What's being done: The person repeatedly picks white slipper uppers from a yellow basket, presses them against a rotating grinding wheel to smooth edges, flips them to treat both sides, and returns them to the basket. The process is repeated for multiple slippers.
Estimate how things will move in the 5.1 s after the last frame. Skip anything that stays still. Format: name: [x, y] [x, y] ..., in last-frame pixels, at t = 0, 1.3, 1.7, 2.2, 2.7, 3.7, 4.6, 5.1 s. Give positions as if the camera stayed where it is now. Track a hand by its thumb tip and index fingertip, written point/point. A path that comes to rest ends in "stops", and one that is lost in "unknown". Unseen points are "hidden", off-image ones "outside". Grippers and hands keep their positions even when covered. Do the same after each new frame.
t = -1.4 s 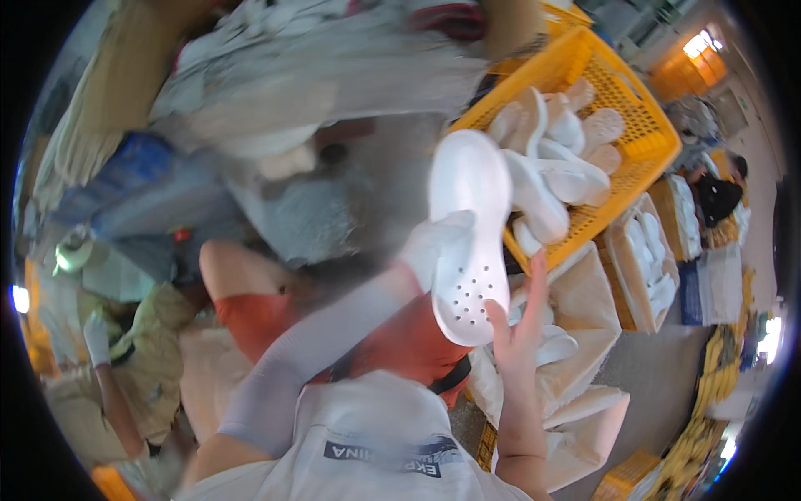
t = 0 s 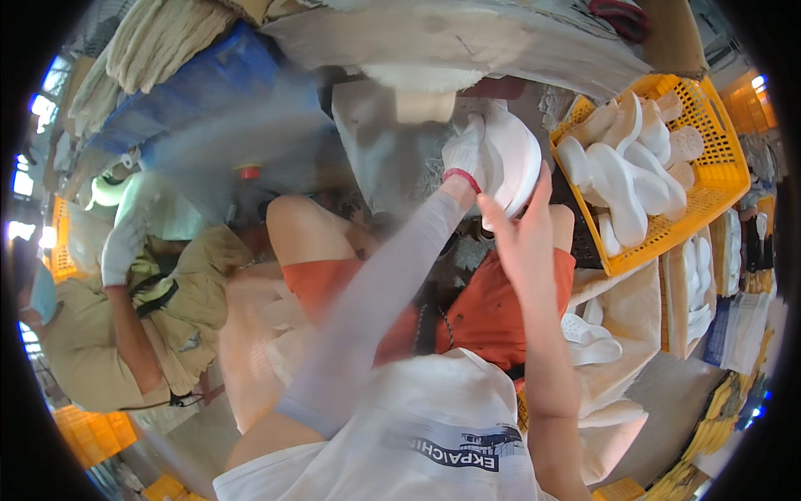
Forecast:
white perforated slipper: [509, 163] [471, 139] [436, 181] [488, 203] [500, 178] [433, 151] [435, 161] [426, 149]
left hand: [474, 117]/[484, 130] [443, 142]/[421, 140] [444, 174]/[429, 180] [482, 203]/[472, 187] [526, 156]/[495, 143] [406, 125]/[443, 134] [413, 139]/[457, 142] [399, 128]/[424, 130]
right hand: [492, 190]/[539, 156] [503, 142]/[495, 125] [476, 133]/[484, 124] [503, 229]/[502, 210] [506, 189]/[492, 177] [417, 196]/[438, 176] [452, 231]/[461, 189] [424, 174]/[442, 153]

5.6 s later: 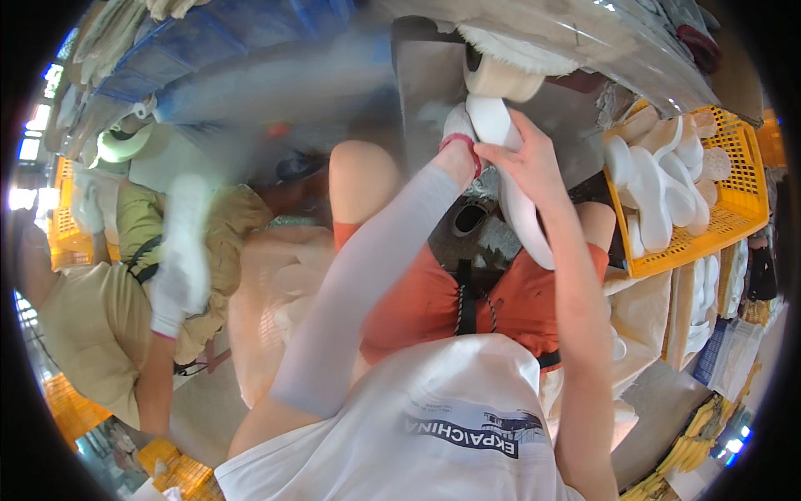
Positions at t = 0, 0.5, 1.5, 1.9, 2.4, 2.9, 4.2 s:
white perforated slipper: [511, 175] [499, 169] [511, 190] [494, 202] [492, 184] [503, 192] [489, 180]
left hand: [466, 100]/[486, 97] [467, 100]/[484, 96] [471, 110]/[491, 110] [483, 122]/[500, 121] [438, 96]/[469, 93] [453, 96]/[465, 98] [466, 107]/[489, 104]
right hand: [479, 162]/[494, 130] [504, 194]/[518, 166] [525, 229]/[527, 199] [518, 198]/[499, 192] [516, 203]/[531, 176] [527, 224]/[543, 190] [497, 154]/[516, 136]

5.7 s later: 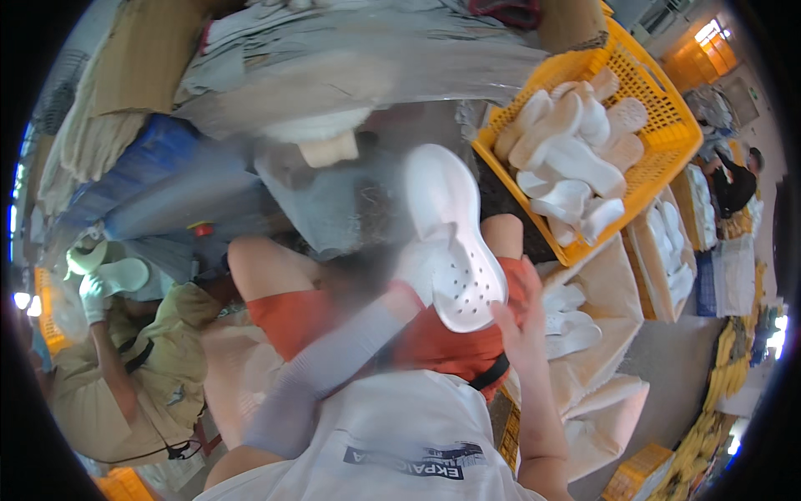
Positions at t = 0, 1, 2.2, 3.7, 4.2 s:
white perforated slipper: [453, 238] [377, 204] [424, 166] [442, 219] [434, 223]
left hand: [445, 228]/[459, 221] [387, 165]/[379, 156] [403, 160]/[398, 148] [436, 218]/[405, 191] [397, 198]/[398, 192]
right hand: [498, 301]/[513, 262] [399, 144]/[415, 139] [438, 200]/[448, 159] [454, 243]/[447, 231] [444, 252]/[432, 242]

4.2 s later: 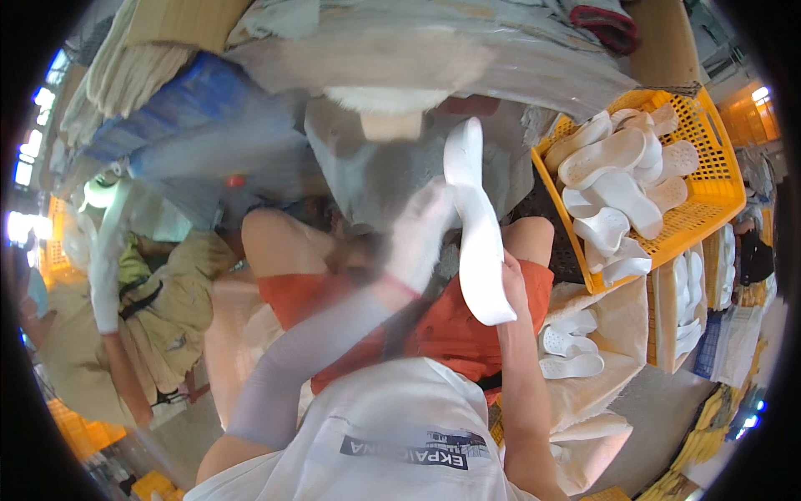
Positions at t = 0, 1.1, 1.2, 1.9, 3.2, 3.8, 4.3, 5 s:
white perforated slipper: [477, 222] [383, 167] [381, 164] [383, 168] [452, 223] [470, 211] [426, 232] [391, 163]
left hand: [450, 191]/[450, 184] [384, 136]/[405, 146] [381, 130]/[402, 139] [389, 140]/[405, 146] [450, 169]/[453, 179] [460, 182]/[469, 167] [423, 177]/[445, 195] [372, 137]/[406, 143]
right hand: [483, 254]/[471, 241] [394, 216]/[410, 197] [391, 201]/[407, 190] [395, 193]/[409, 181] [482, 218]/[499, 188] [476, 268]/[502, 235] [455, 229]/[470, 201] [396, 187]/[417, 171]

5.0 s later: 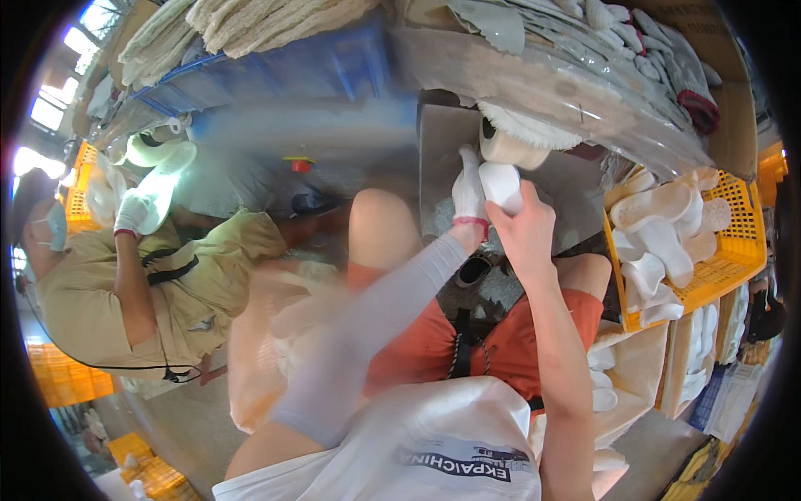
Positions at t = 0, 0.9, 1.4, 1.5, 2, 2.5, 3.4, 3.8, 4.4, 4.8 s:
white perforated slipper: [499, 185] [508, 189] [502, 179] [516, 200] [515, 251] [515, 241] [574, 288] [630, 407] hidden hidden
white perforated slipper: [661, 306] [661, 306] [661, 306] [661, 306] [661, 306] [661, 306] [661, 306] [700, 295] [508, 279] [535, 272]
left hand: [464, 152]/[495, 164] [473, 157]/[502, 160] [485, 172]/[504, 173] [488, 169]/[509, 172] [476, 161]/[498, 164] [491, 185]/[511, 188] [534, 203]/[553, 217] [663, 340]/[668, 277] [516, 258]/[531, 266] [534, 255]/[547, 260]
right hand: [490, 207]/[511, 196] [511, 223]/[523, 207] [499, 190]/[512, 185] [491, 190]/[511, 183] [524, 318]/[541, 272] [510, 311]/[543, 268] [628, 322]/[637, 299] [718, 292]/[718, 290] [516, 313]/[522, 285] [560, 309]/[572, 282]

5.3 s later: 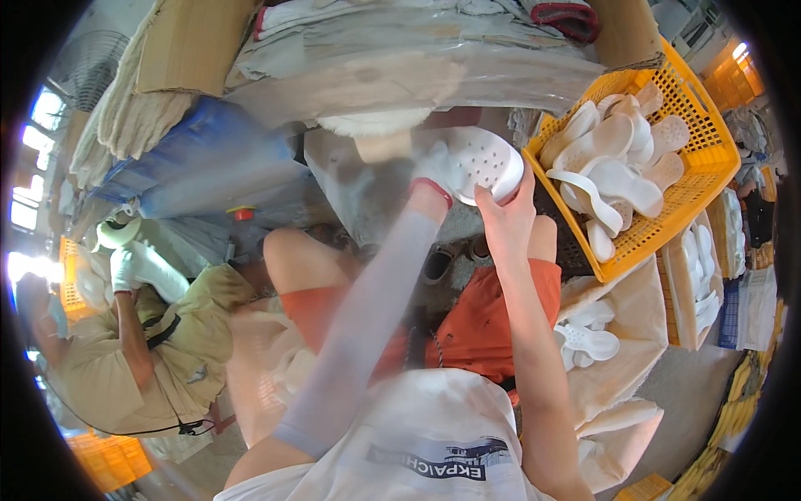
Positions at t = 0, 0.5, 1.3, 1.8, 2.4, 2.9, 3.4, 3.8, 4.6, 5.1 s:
white perforated slipper: [473, 164] [424, 209] [479, 176] [451, 164] [425, 211] [451, 206] [437, 180] [428, 183] [429, 190] [421, 176]
left hand: [467, 162]/[456, 156] [434, 176]/[431, 173] [440, 145]/[452, 148] [411, 161]/[408, 167] [416, 194]/[422, 199] [421, 192]/[428, 212] [396, 166]/[425, 165] [388, 158]/[415, 161] [397, 151]/[416, 148] [392, 161]/[414, 159]
right hand: [482, 186]/[526, 158] [446, 149]/[461, 139] [485, 213]/[505, 167] [472, 183]/[470, 153] [438, 162]/[450, 144] [444, 287]/[457, 259] [398, 214]/[417, 200] [406, 219]/[419, 196] [395, 221]/[405, 189] [404, 195]/[415, 188]

